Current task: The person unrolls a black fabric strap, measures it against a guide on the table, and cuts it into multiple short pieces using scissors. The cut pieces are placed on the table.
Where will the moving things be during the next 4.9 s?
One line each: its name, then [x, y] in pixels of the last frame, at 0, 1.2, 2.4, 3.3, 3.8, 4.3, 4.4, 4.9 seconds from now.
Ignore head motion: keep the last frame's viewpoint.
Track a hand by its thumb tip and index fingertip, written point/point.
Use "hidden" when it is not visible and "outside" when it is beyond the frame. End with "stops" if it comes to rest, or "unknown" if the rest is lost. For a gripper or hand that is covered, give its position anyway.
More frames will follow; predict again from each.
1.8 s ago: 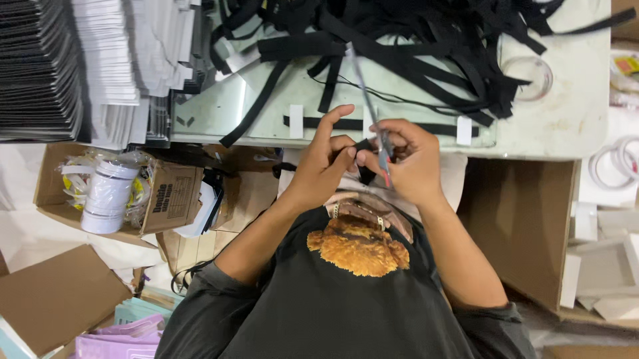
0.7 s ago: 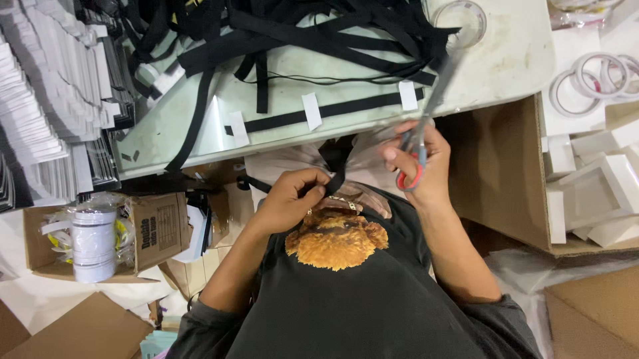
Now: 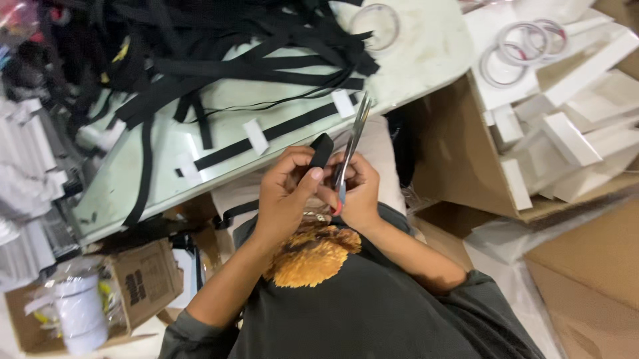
scissors with red and grey handles: [349, 155] [470, 51] [363, 61] [365, 66] [361, 65] [359, 61] [369, 63] [255, 149]
long black fabric strap: [321, 153] [343, 101] [318, 111] [260, 148] [258, 147] [254, 137] [242, 127] [180, 102]
left hand: [312, 166]/[314, 169] [337, 100]/[340, 96] [304, 126]/[300, 122] [178, 186]/[183, 184] [176, 192]/[184, 192] [162, 173]/[167, 178] [157, 162]/[160, 170] [168, 107]/[178, 120]
right hand: [310, 188]/[331, 161] [421, 66]/[470, 38] [350, 99]/[371, 59] [356, 95]/[375, 65] [348, 99]/[363, 70] [350, 98]/[365, 65] [354, 92]/[368, 67] [251, 184]/[253, 155]

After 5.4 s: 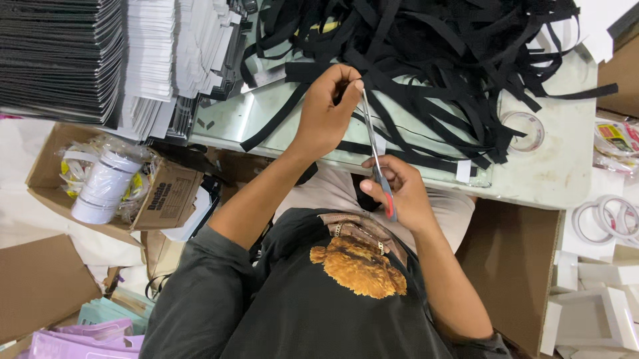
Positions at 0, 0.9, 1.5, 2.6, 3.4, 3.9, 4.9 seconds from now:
scissors with red and grey handles: [375, 160] [377, 131] [376, 134] [514, 135] [551, 171] [520, 153] [509, 148]
long black fabric strap: [359, 86] [372, 102] [361, 108] [430, 177] [467, 171] [472, 168] [379, 162]
left hand: [356, 82]/[361, 89] [369, 105]/[371, 109] [365, 106]/[367, 110] [429, 175]/[437, 174] [458, 176]/[464, 173] [472, 171]/[470, 171] [316, 164]/[318, 155]
right hand: [361, 183]/[365, 163] [357, 156]/[364, 138] [358, 157]/[364, 150] [491, 161]/[499, 141] [516, 184]/[553, 171] [503, 181]/[532, 154] [480, 170]/[510, 155]

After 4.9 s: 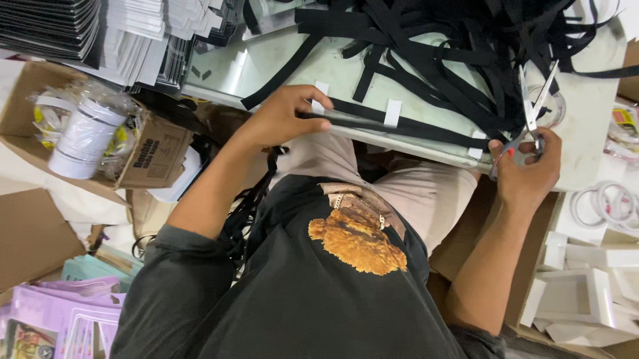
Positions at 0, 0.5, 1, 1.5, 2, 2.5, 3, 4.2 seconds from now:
scissors with red and grey handles: [530, 125] [528, 126] [530, 127] [412, 152] [435, 96] [430, 89] outside [577, 143]
long black fabric strap: [394, 129] [394, 126] [396, 121] [426, 52] [438, 54] [429, 40] [338, 89] [491, 148]
left hand: [329, 124]/[331, 115] [309, 101]/[309, 104] [299, 93]/[298, 93] [412, 43]/[412, 54] [434, 50]/[431, 60] [429, 34]/[429, 44] outside [488, 148]/[492, 148]
right hand: [495, 146]/[531, 132] [499, 148]/[531, 133] [496, 147]/[529, 134] [395, 176]/[400, 156] [411, 122]/[417, 106] [407, 107]/[415, 96] outside [537, 150]/[571, 145]

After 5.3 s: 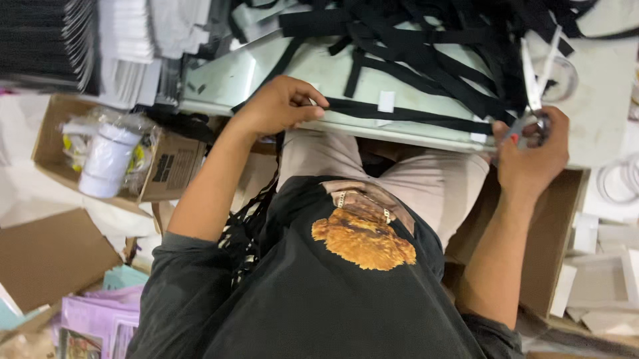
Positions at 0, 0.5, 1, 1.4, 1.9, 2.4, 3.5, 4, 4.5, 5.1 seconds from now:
scissors with red and grey handles: [534, 108] [536, 109] [538, 106] [392, 139] [403, 134] [400, 108] [404, 101] [404, 98] [463, 95] [579, 128]
long black fabric strap: [407, 116] [389, 111] [395, 109] [370, 9] [354, 98] [394, 47] [394, 59] [396, 60] [421, 119] [481, 130]
left hand: [327, 115]/[329, 111] [292, 94]/[291, 94] [297, 94]/[297, 89] [368, 3]/[357, 22] [421, 6]/[410, 17] [394, 49]/[399, 54] [394, 61]/[399, 64] [394, 67]/[399, 68] [414, 125]/[426, 116] [472, 128]/[478, 125]
right hand: [498, 124]/[532, 111] [504, 126]/[533, 114] [501, 128]/[531, 115] [371, 167]/[383, 143] [384, 152]/[393, 132] [378, 133]/[385, 115] [382, 125]/[390, 119] [384, 122]/[390, 116] [423, 120]/[442, 101] [537, 128]/[579, 125]

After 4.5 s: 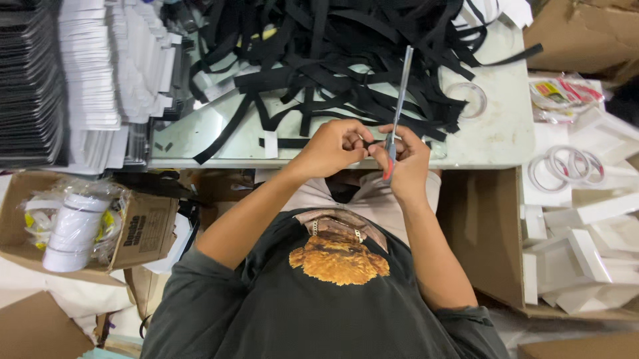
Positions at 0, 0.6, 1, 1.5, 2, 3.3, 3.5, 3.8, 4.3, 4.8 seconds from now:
scissors with red and grey handles: [396, 120] [493, 132] [468, 122] [454, 123] [455, 121] [346, 159] [347, 157] [343, 142] [338, 121] [364, 95]
long black fabric strap: [367, 144] [420, 146] [421, 146] [401, 148] [347, 145] [327, 110] [328, 109] [326, 112] [322, 91] [323, 114]
left hand: [362, 149]/[371, 140] [412, 145]/[416, 142] [410, 145]/[413, 145] [383, 152]/[381, 150] [260, 148]/[262, 148] [324, 113]/[330, 117] [325, 112]/[331, 116] [327, 112]/[331, 115] [324, 89]/[327, 97] [317, 112]/[328, 111]
right hand: [369, 145]/[382, 127] [462, 137]/[493, 131] [440, 138]/[471, 126] [430, 143]/[462, 127] [429, 142]/[455, 128] [334, 184]/[337, 164] [336, 186]/[338, 166] [329, 171]/[335, 151] [325, 147]/[330, 142] [349, 130]/[364, 110]

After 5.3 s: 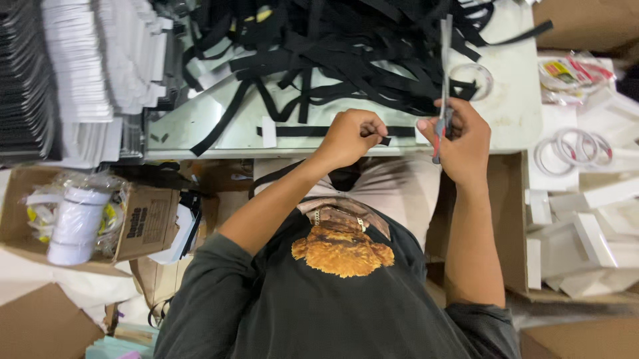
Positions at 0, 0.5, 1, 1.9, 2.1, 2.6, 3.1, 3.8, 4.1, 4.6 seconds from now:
scissors with red and grey handles: [443, 95] [472, 107] [456, 105] [456, 104] [457, 106] [358, 183] [348, 129] [344, 117] [347, 108] [401, 94]
long black fabric strap: [381, 139] [424, 132] [428, 131] [340, 135] [341, 134] [319, 102] [334, 100] [324, 86] [329, 86] [360, 127]
left hand: [380, 140]/[384, 134] [421, 134]/[425, 128] [426, 132]/[429, 127] [249, 136]/[254, 141] [251, 135]/[251, 137] [310, 110]/[313, 112] [337, 100]/[339, 100] [328, 83]/[331, 83] [332, 81]/[340, 85] [358, 132]/[367, 116]
right hand: [415, 124]/[432, 105] [447, 132]/[472, 119] [445, 138]/[462, 115] [436, 128]/[456, 120] [437, 130]/[456, 120] [346, 205]/[353, 173] [332, 161]/[339, 139] [331, 142]/[337, 135] [333, 131]/[338, 127] [367, 124]/[381, 105]

